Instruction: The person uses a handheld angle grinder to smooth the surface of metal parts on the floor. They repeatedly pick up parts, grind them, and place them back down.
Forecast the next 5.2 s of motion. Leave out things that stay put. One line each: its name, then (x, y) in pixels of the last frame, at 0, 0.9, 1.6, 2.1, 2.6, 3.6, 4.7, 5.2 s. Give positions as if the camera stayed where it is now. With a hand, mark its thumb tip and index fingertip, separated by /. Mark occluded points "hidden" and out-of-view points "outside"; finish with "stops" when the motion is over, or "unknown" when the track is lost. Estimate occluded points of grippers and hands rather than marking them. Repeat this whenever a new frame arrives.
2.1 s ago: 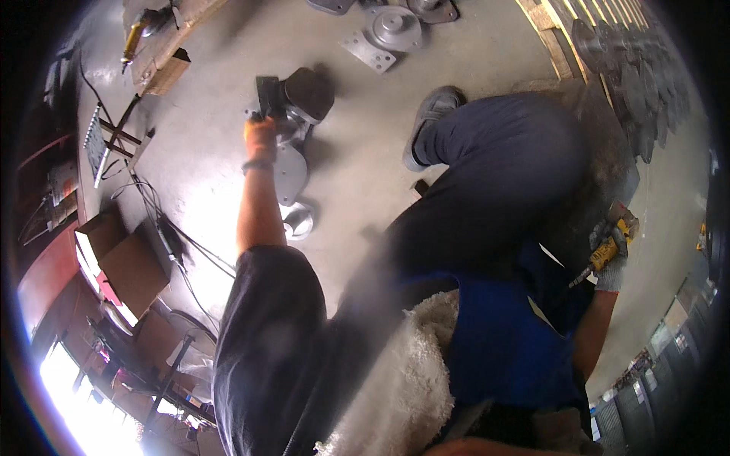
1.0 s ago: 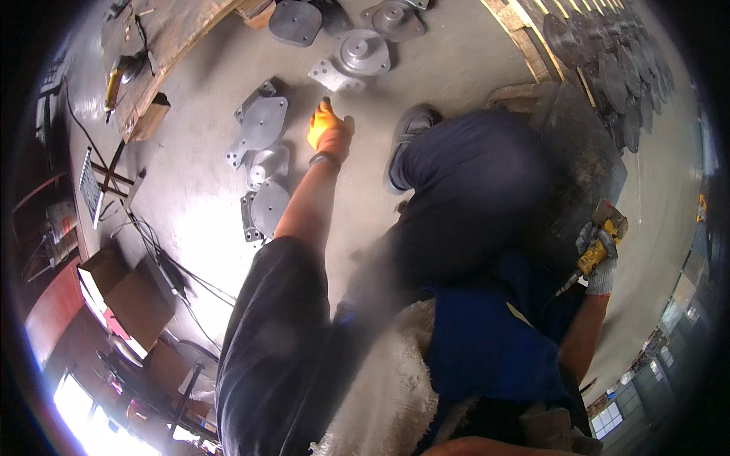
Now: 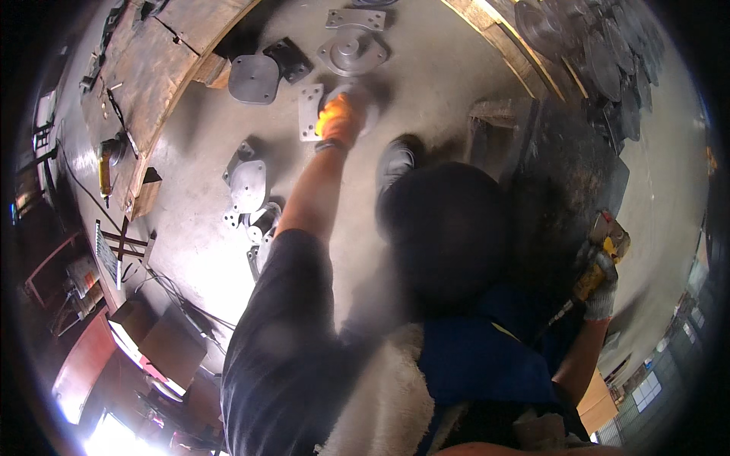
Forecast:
yellow pneumatic angle grinder: (600, 261) (592, 259) (622, 308) (602, 311) (606, 280) (594, 232) (572, 254) (569, 253)
metal flange part with hub and drilled bracket: (341, 111) (389, 72) (594, 187) (589, 194) stops
left hand: (361, 107)/(345, 102) (389, 67)/(381, 67) (586, 211)/(601, 180) (579, 333)/(591, 316) (577, 286)/(589, 278) (553, 238)/(559, 229) (541, 271)/(549, 260) (529, 277)/(536, 267)
right hand: (604, 258)/(596, 248) (595, 246)/(586, 243) (634, 303)/(627, 288) (611, 302)/(602, 289) (615, 280)/(608, 268) (608, 248)/(598, 243) (573, 274)/(565, 269) (563, 270)/(558, 263)

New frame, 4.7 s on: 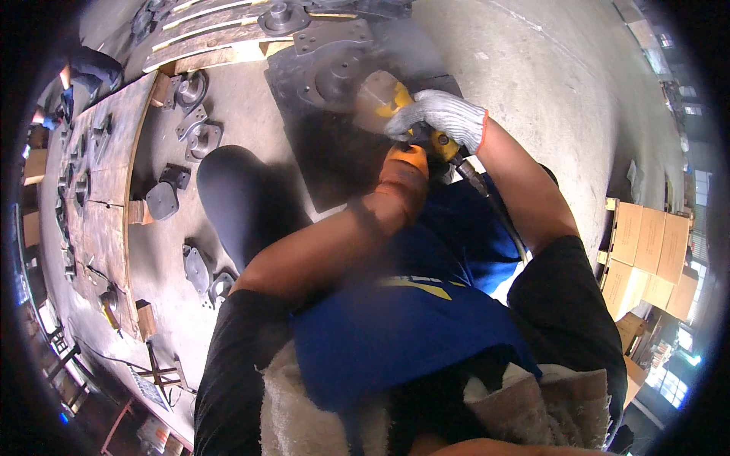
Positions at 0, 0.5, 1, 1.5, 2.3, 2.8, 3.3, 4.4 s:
yellow pneumatic angle grinder: (411, 116) (407, 120) (418, 110) (470, 115) (432, 141) (397, 143) (391, 141) (401, 147)
metal flange part with hub and drilled bracket: (338, 68) (338, 68) (338, 68) (330, 69) (349, 86) stops
left hand: (421, 158)/(421, 145) (411, 172)/(411, 160) (416, 157)/(416, 152) (317, 91)/(296, 83) (439, 197)/(452, 182) (409, 200)/(412, 176) (390, 200)/(395, 176) (414, 206)/(418, 191)
right hand: (393, 125)/(395, 131) (384, 133)/(394, 135) (397, 121)/(406, 118) (458, 105)/(454, 110) (420, 151)/(420, 151) (386, 161)/(385, 158) (382, 157)/(374, 159) (388, 171)/(391, 161)

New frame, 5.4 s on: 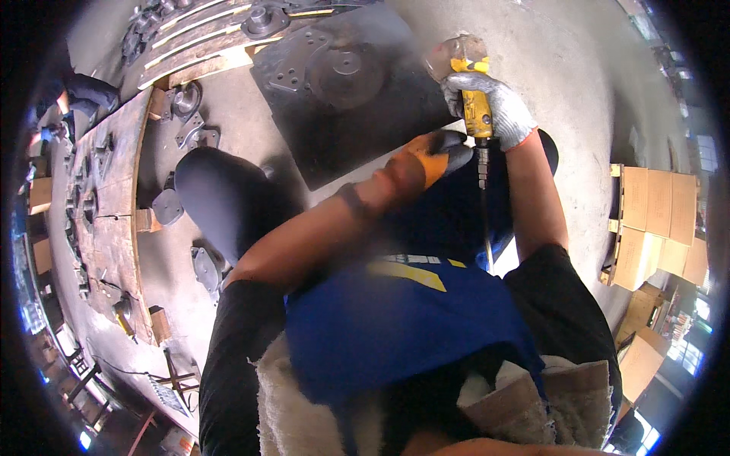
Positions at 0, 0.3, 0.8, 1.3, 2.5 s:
yellow pneumatic angle grinder: (471, 89) (465, 99) (429, 91) (392, 72) (410, 105)
left hand: (457, 157)/(468, 145) (427, 196)/(433, 181) (428, 154)/(434, 131) (423, 130)/(431, 107) (438, 169)/(430, 149)
right hand: (461, 75)/(454, 83) (459, 86)/(444, 92) (415, 85)/(409, 90) (375, 73)/(380, 79) (394, 106)/(394, 107)

